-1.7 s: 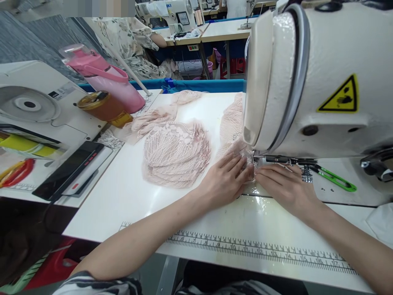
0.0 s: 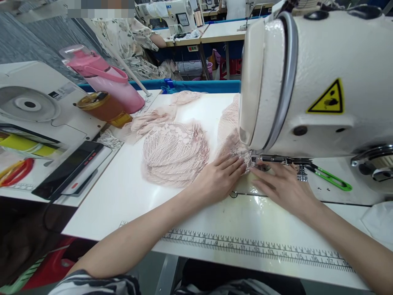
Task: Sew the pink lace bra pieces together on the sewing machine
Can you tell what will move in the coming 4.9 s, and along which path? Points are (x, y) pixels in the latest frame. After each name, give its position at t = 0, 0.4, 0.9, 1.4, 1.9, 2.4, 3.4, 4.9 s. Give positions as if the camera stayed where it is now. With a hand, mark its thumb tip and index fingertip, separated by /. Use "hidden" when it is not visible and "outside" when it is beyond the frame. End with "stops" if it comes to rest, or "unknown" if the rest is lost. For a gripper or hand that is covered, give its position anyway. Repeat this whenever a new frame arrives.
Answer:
pink lace bra piece: (176, 152) (176, 152) (176, 152) (176, 152) (176, 152) (177, 154) (251, 212) (240, 183)
left hand: (239, 177)/(246, 166) (244, 180)/(248, 167) (247, 180)/(248, 165) (248, 180)/(249, 163) (248, 174)/(246, 156) (192, 151)/(184, 136) (261, 210)/(261, 199) (245, 179)/(254, 166)
right hand: (256, 180)/(252, 168) (256, 180)/(253, 169) (255, 181)/(252, 169) (257, 179)/(254, 165) (262, 175)/(262, 166) unknown

